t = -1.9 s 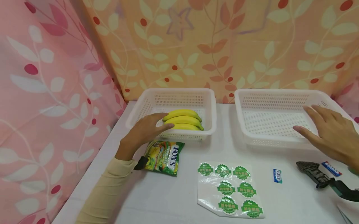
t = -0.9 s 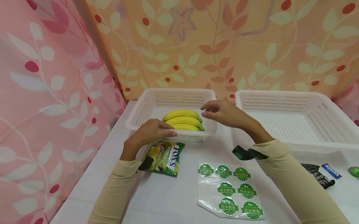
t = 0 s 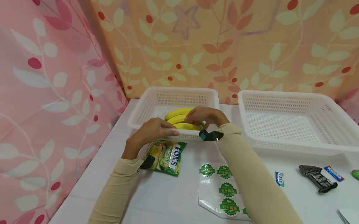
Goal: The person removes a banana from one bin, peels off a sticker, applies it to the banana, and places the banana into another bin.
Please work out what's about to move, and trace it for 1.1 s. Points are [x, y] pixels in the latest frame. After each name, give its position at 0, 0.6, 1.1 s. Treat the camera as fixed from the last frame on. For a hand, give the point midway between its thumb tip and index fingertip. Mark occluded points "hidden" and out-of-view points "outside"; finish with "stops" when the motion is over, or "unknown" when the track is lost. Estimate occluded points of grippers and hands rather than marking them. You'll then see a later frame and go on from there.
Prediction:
yellow banana: [186, 126] [185, 125] [187, 113]
right hand: [185, 122] [187, 126] [194, 115]

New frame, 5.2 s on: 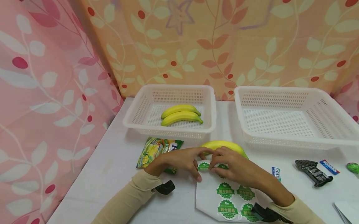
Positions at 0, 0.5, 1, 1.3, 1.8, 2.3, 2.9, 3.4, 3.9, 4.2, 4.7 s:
yellow banana: [223, 146] [223, 146] [223, 146] [223, 146] [220, 148] [221, 148] [221, 148] [222, 150] [222, 150] [223, 152] [238, 157]
round green sticker: [204, 166] [209, 159] [214, 152] [216, 151] [220, 145] [221, 144] [220, 147] [221, 149] [222, 150] [222, 152] [240, 156]
left hand: [208, 167] [208, 163] [211, 148] [214, 147] [213, 148] [218, 145] [218, 146] [221, 150] [220, 153] [221, 153] [229, 146]
right hand: [211, 173] [220, 158] [220, 159] [221, 151] [226, 147] [226, 146] [226, 150] [222, 152] [222, 153] [226, 155] [244, 159]

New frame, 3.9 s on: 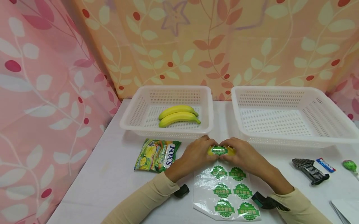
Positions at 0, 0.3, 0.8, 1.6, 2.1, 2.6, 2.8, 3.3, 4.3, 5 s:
yellow banana: [220, 151] [221, 152] [236, 157] [279, 147] [282, 138] [283, 112] [280, 110] [274, 121] [269, 131] [269, 131]
round green sticker: [219, 151] [220, 152] [238, 156] [282, 146] [284, 137] [284, 110] [281, 108] [274, 119] [266, 130] [266, 130]
left hand: [218, 153] [219, 153] [226, 146] [247, 133] [248, 127] stops
right hand: [220, 153] [223, 155] [242, 159] [284, 148] [286, 138] [288, 115] [284, 113] [277, 123] [270, 125] [267, 137]

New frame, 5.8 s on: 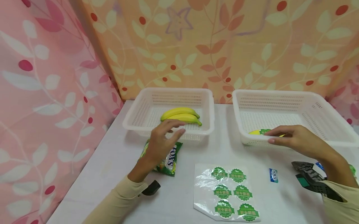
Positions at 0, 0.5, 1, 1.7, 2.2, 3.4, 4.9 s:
yellow banana: [182, 118] [182, 118] [182, 118] [182, 118] [182, 118] [182, 118] [182, 105]
left hand: [184, 129] [135, 115] stops
right hand: [267, 139] [267, 139] [267, 139] [237, 127] [198, 114] [185, 115] [192, 111]

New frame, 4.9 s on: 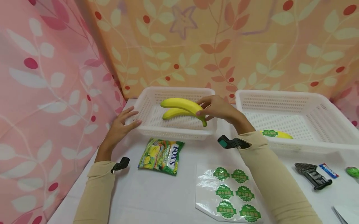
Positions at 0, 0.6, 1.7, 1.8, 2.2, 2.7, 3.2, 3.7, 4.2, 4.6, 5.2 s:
yellow banana: [185, 105] [215, 124] [222, 151] stops
round green sticker: [222, 174] [222, 174] [222, 174] [222, 174] [222, 174] [222, 174] [222, 175] [219, 167] [218, 165] [221, 161] [217, 162]
white sticker sheet: [228, 193] [228, 193] [228, 193] [228, 193] [228, 193] [228, 193] [227, 193] [223, 187] stops
left hand: [137, 117] [138, 117] [162, 117] [176, 127] [206, 166] [211, 177] [211, 173] [209, 164] [209, 164] [206, 168] [210, 165]
right hand: [195, 110] [225, 130] [231, 153] [232, 153] [232, 153] [232, 153] [232, 153] [220, 172] [222, 171] [226, 164] [222, 165]

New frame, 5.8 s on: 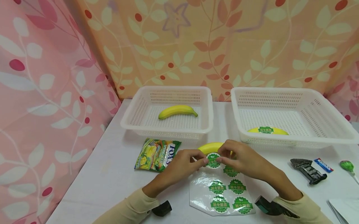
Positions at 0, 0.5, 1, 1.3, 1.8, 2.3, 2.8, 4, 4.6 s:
yellow banana: [217, 148] [218, 149] [220, 150] [220, 150] [221, 150] [221, 151] [230, 153] [281, 146] [282, 122]
round green sticker: [213, 161] [218, 147] [219, 148] [219, 148] [220, 150] [220, 151] [231, 151] [285, 145] [286, 121]
left hand: [208, 163] [215, 150] [220, 147] [220, 147] [220, 151] [219, 153] [223, 144] [246, 127] [246, 126]
right hand: [218, 160] [224, 149] [225, 149] [227, 151] [220, 152] [221, 153] [234, 156] [288, 148] [288, 124]

